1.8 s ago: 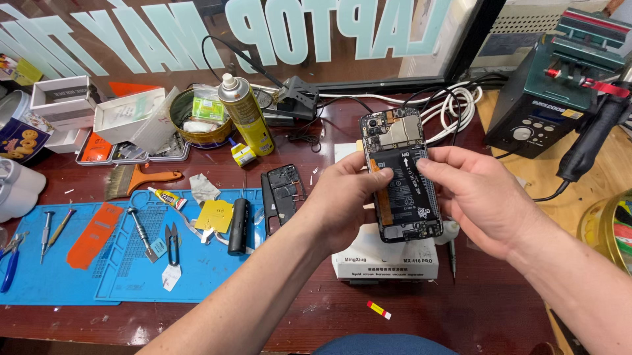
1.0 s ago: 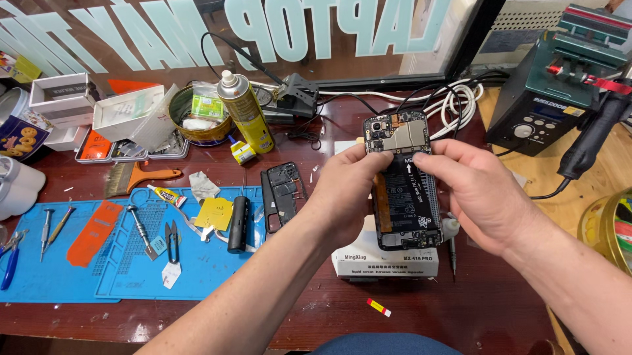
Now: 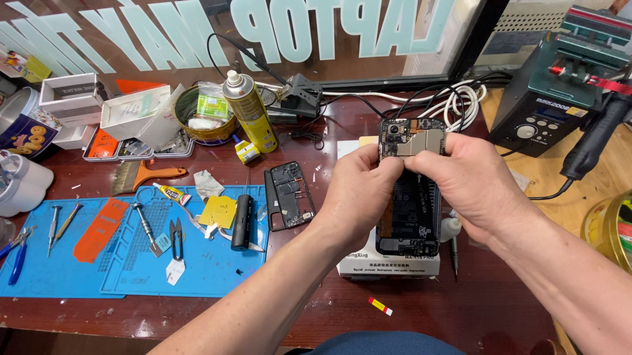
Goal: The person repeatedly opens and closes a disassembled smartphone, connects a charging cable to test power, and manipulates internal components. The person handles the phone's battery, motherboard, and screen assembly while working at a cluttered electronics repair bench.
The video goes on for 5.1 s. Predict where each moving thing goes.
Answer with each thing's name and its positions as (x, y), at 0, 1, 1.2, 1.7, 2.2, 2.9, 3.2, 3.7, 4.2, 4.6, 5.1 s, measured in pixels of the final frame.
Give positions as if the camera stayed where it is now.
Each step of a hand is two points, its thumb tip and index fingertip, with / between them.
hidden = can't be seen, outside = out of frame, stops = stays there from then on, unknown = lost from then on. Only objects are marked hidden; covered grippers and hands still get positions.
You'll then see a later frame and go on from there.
opened black smartphone: (410, 188) (400, 188) (399, 187) (396, 190) (410, 159) (467, 161) (467, 162) (472, 140) (464, 145) (466, 150) (433, 164)
left hand: (400, 161)/(410, 164) (393, 158)/(395, 158) (398, 155)/(397, 158) (394, 156)/(391, 156) (387, 115)/(414, 132) (399, 130)/(408, 115) (398, 132)/(411, 117) (393, 147)/(394, 131) (391, 152)/(399, 142) (389, 144)/(394, 138) (368, 115)/(371, 110)
right hand: (409, 158)/(399, 153) (418, 159)/(401, 155) (414, 154)/(404, 159) (405, 158)/(398, 166) (431, 132)/(389, 152) (526, 104)/(418, 117) (527, 102)/(419, 115) (528, 86)/(413, 114) (519, 92)/(411, 119) (518, 91)/(405, 123) (481, 102)/(381, 132)

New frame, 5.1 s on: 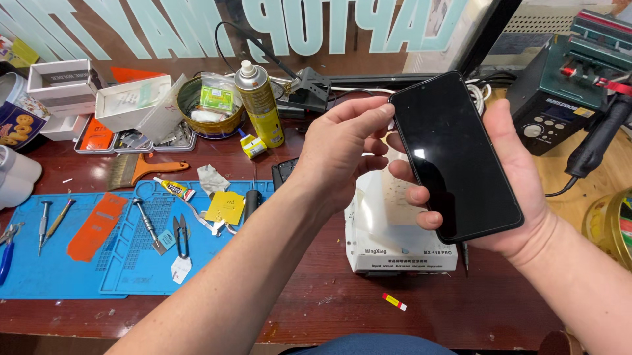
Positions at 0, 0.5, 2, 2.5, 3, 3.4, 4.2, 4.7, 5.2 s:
opened black smartphone: (455, 158) (387, 181) outside outside outside outside outside outside outside
left hand: (390, 108)/(391, 103) (341, 133)/(353, 146) outside outside outside outside outside outside outside
right hand: (506, 97)/(404, 124) (386, 142)/(358, 166) outside outside outside outside outside outside outside

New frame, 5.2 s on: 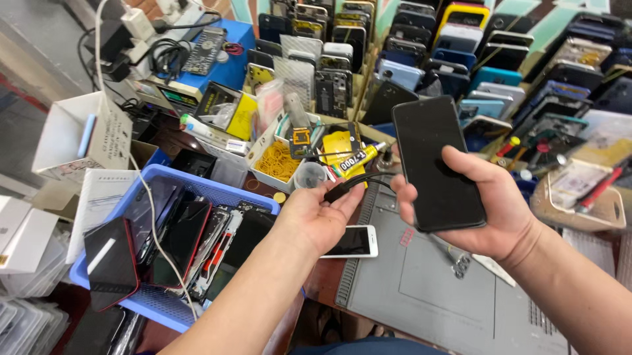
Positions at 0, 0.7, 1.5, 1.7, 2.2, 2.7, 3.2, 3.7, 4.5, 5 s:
opened black smartphone: (438, 164) (482, 229) (527, 253) (529, 249) (522, 241) (534, 238) (537, 231) (545, 225) (537, 219) (450, 190)
black multi-head charging cable with blue cord: (351, 184) (399, 270) (406, 301) (413, 307) (393, 309) (376, 309) (366, 315) (394, 318) (407, 308) (403, 307)
left hand: (323, 181)/(338, 178) (408, 202)/(396, 233) (502, 271)/(492, 278) (505, 270)/(499, 284) (508, 260)/(496, 284) (511, 267)/(497, 288) (513, 271)/(486, 294) (504, 270)/(491, 282) (500, 264)/(488, 267) (433, 213)/(435, 204)
right hand: (447, 145)/(404, 153) (508, 221)/(448, 214) (552, 237)/(513, 220) (555, 235)/(516, 219) (556, 224)/(510, 215) (555, 220)/(504, 206) (544, 212)/(509, 202) (541, 211)/(503, 202) (540, 203)/(501, 197) (463, 198)/(446, 204)

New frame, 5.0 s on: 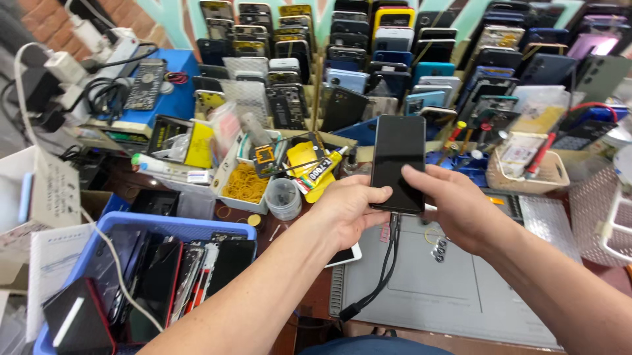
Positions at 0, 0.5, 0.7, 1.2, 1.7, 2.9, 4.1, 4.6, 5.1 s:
opened black smartphone: (399, 165) (371, 171) (370, 169) (377, 178) (375, 175) (368, 179) (341, 160) (328, 156) (317, 157)
black multi-head charging cable with blue cord: (381, 282) (378, 280) (383, 277) (384, 280) (382, 280) (380, 282) (389, 267) (384, 265) (377, 262)
left hand: (389, 188)/(390, 180) (366, 173)/(368, 165) (365, 171)/(369, 165) (364, 169)/(370, 167) (359, 161)/(365, 163) (358, 156)/(366, 162) (342, 160)/(342, 153) (331, 165)/(332, 152) (327, 161)/(320, 150)
right hand: (410, 168)/(398, 178) (383, 193)/(375, 190) (382, 191)/(375, 187) (392, 184)/(380, 186) (387, 183)/(375, 184) (381, 188)/(371, 191) (366, 171)/(358, 179) (371, 183)/(359, 176) (359, 211)/(360, 205)

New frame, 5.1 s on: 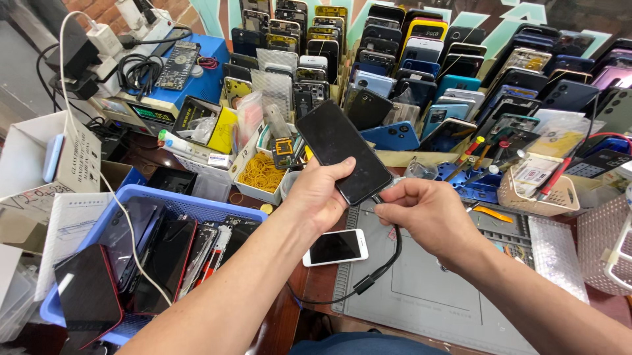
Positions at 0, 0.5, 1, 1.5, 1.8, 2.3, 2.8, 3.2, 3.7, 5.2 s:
opened black smartphone: (344, 152) (334, 149) (328, 143) (308, 142) (298, 146) (270, 169) (227, 218) (170, 253) (142, 262) (153, 255)
black multi-head charging cable with blue cord: (390, 261) (390, 258) (387, 253) (377, 247) (373, 248) (352, 260) (330, 309) (295, 352) outside outside
left hand: (353, 157)/(347, 146) (346, 155)/(340, 142) (340, 160)/(329, 139) (322, 156)/(311, 136) (316, 161)/(304, 139) (289, 187)/(275, 162) (249, 234)/(232, 209) (220, 282)/(219, 265) (190, 283)/(195, 258) (197, 278)/(204, 254)
right hand: (379, 210)/(380, 204) (377, 205)/(379, 197) (368, 195)/(374, 193) (351, 186)/(357, 185) (343, 191)/(345, 185) (313, 196)/(312, 193) (281, 242)/(274, 235) (236, 276)/(236, 263) (222, 314)/(246, 286) (228, 303)/(244, 287)

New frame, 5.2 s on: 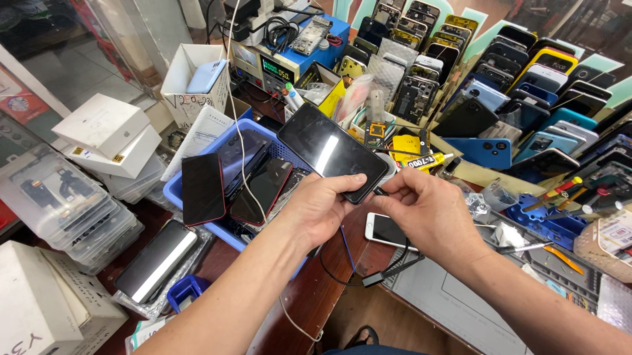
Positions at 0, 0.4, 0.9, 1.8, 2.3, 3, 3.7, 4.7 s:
opened black smartphone: (332, 152) (329, 149) (325, 157) (329, 146) (350, 145) (369, 173) (373, 175) (374, 178)
black multi-head charging cable with blue cord: (395, 266) (393, 265) (374, 230) (381, 230) (392, 242) (389, 259) (384, 269) (381, 276)
left hand: (362, 177)/(364, 166) (354, 173)/(357, 167) (333, 160)/(343, 158) (355, 167)/(359, 162) (364, 163)/(357, 148) (365, 153)/(367, 136) (362, 154)/(371, 147) (366, 153)/(371, 151)
right hand: (379, 203)/(389, 198) (376, 199)/(381, 187) (373, 170)/(367, 185) (374, 177)/(371, 195) (377, 163)/(385, 160) (382, 146)/(373, 139) (382, 145)/(379, 143) (379, 153)/(380, 148)

